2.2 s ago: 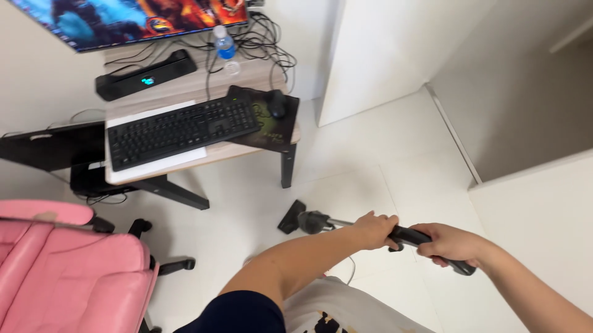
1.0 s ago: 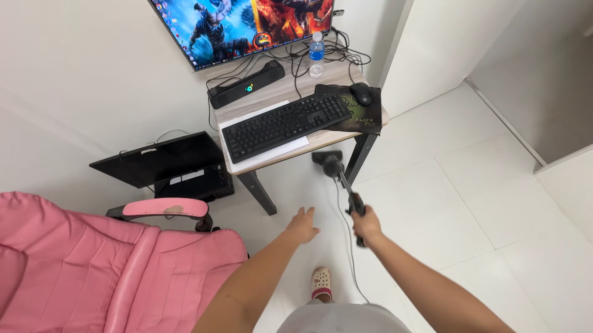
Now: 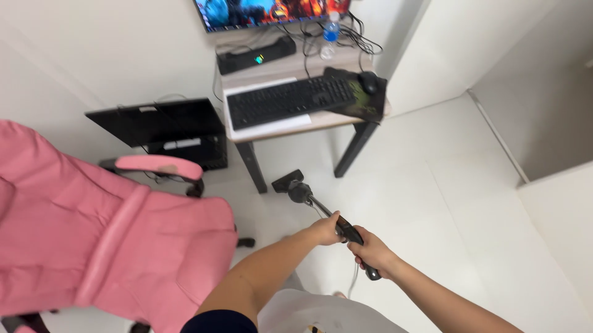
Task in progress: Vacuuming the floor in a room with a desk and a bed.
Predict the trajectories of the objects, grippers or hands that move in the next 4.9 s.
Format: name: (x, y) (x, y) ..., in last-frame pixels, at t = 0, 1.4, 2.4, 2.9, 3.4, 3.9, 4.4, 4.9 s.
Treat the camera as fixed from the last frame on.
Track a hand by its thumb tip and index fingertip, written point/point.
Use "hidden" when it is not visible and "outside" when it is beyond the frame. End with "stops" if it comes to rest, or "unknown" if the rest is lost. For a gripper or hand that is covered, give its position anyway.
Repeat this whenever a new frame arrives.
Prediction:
black corded stick vacuum cleaner: (322, 207) (391, 236) (456, 146) (462, 132) (463, 112) (465, 60) (466, 57) (460, 66)
white door with metal lever handle: (449, 48) (449, 48) (449, 48) (449, 48) (449, 48) (477, 7) (474, 15) (517, 57)
left hand: (345, 243)/(340, 212) (390, 282)/(415, 260) (430, 130)/(439, 115) (460, 133)/(463, 124) (440, 119)/(437, 111) (449, 6)/outside (451, 2)/outside (485, 38)/(497, 19)
right hand: (350, 247)/(346, 238) (436, 302)/(438, 290) (477, 186)/(479, 179) (472, 153)/(469, 158) (477, 139)/(472, 142) (470, 60)/(469, 67) (477, 59)/(475, 66) (478, 65)/(475, 71)

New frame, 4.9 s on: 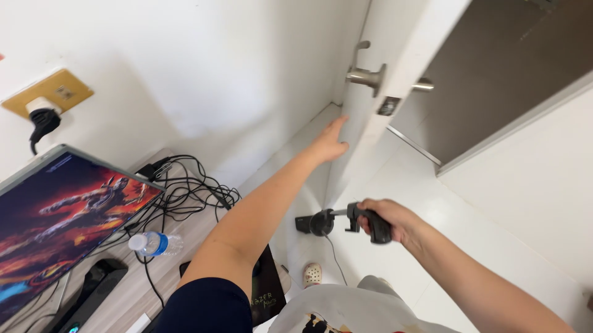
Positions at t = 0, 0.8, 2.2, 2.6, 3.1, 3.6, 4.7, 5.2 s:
black corded stick vacuum cleaner: (340, 212) (328, 204) (361, 193) (388, 190) (397, 177) (431, 174) (408, 157) (431, 172)
white door with metal lever handle: (380, 102) (472, 54) stops
left hand: (345, 145)/(345, 116) (348, 244)/(352, 213) (335, 246)/(346, 223) (336, 246)/(348, 227) (359, 238)/(367, 220) (423, 222)/(426, 193) (388, 189)/(404, 175) (388, 187)/(402, 174)
right hand: (358, 205)/(359, 211) (358, 233)/(353, 229) (371, 225)/(372, 225) (388, 218)/(388, 221) (388, 195)/(389, 198) (461, 209)/(451, 201) (428, 188)/(426, 186) (472, 209)/(466, 202)

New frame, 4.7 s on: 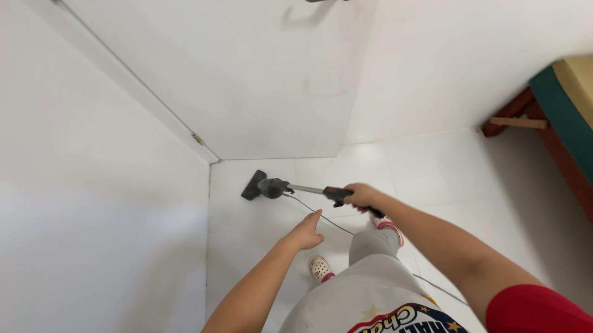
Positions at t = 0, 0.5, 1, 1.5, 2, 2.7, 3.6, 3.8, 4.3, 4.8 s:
black corded stick vacuum cleaner: (308, 189) (334, 192) (302, 214) (276, 250) (277, 277) (305, 301) outside outside (375, 272) (365, 261)
left hand: (320, 239)/(319, 209) (318, 235)/(317, 208) (310, 246)/(305, 219) (315, 267)/(305, 243) (323, 267)/(298, 237) (342, 266)/(325, 258) outside outside/(299, 323) (428, 273)/(420, 254) (407, 255)/(402, 239)
right hand: (345, 201)/(341, 197) (387, 199)/(378, 192) (356, 202)/(341, 202) (320, 248)/(313, 245) (313, 264)/(312, 261) (356, 273)/(343, 275) outside outside (447, 284)/(433, 275) (440, 270)/(420, 263)

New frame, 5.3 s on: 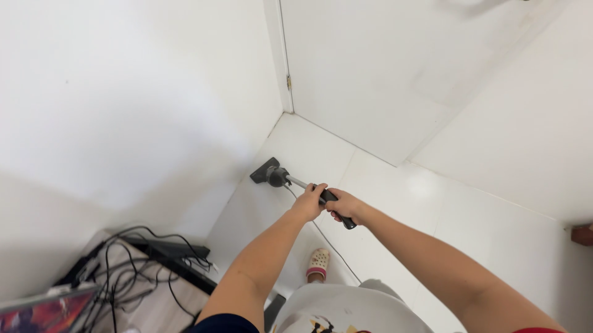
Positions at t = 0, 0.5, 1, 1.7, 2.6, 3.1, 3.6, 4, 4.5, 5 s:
black corded stick vacuum cleaner: (298, 182) (346, 205) (452, 258) (390, 159) (450, 170) (485, 190) (518, 208) (561, 251) (570, 206) outside
left hand: (323, 207)/(325, 186) (365, 245)/(381, 221) (499, 311)/(504, 290) (397, 191)/(411, 176) (445, 208)/(466, 206) (481, 231)/(506, 224) (506, 251)/(530, 248) (559, 303)/(588, 300) (572, 257)/outside outside
right hand: (325, 208)/(320, 200) (383, 247)/(380, 228) (515, 316)/(504, 308) (406, 189)/(403, 181) (456, 203)/(455, 200) (495, 230)/(494, 223) (531, 254)/(531, 246) outside outside outside

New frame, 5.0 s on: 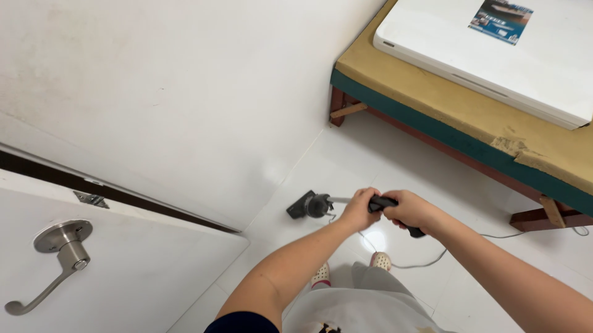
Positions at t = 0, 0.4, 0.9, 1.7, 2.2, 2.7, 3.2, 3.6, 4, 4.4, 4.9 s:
black corded stick vacuum cleaner: (340, 200) (340, 188) (467, 202) (381, 141) (393, 109) (414, 105) (398, 88) (395, 78) (405, 109) (423, 124) (402, 118)
left hand: (380, 215)/(379, 195) (375, 204)/(372, 189) (514, 224)/(510, 204) (414, 160)/(408, 144) (422, 137)/(420, 121) (457, 130)/(446, 101) (413, 118)/(400, 104) (428, 112)/(410, 90) (441, 136)/(434, 112) (461, 147)/(456, 125) (424, 151)/(427, 131)
right hand: (387, 215)/(379, 210) (384, 208)/(376, 197) (549, 227)/(527, 215) (425, 152)/(416, 145) (430, 126)/(428, 116) (462, 110)/(454, 102) (445, 82)/(437, 76) (436, 69)/(431, 69) (447, 119)/(443, 105) (461, 141)/(456, 137) (432, 140)/(426, 137)

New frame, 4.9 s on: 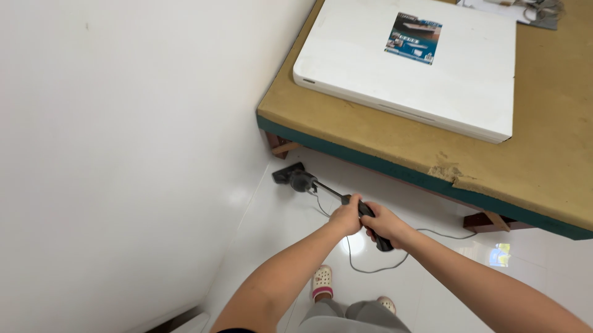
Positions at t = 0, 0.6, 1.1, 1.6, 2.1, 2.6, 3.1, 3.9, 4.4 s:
black corded stick vacuum cleaner: (329, 190) (292, 187) (329, 223) (318, 179) (368, 270) outside (361, 247) (410, 326) outside
left hand: (359, 222)/(358, 196) (300, 194)/(306, 191) (342, 263)/(351, 241) (314, 216)/(328, 199) (386, 319)/(397, 307) outside (342, 288)/(372, 273) outside outside
right hand: (362, 220)/(357, 211) (286, 206)/(293, 203) (343, 268)/(343, 255) (315, 216)/(322, 206) outside/(392, 316) outside (352, 280)/(359, 272) outside outside

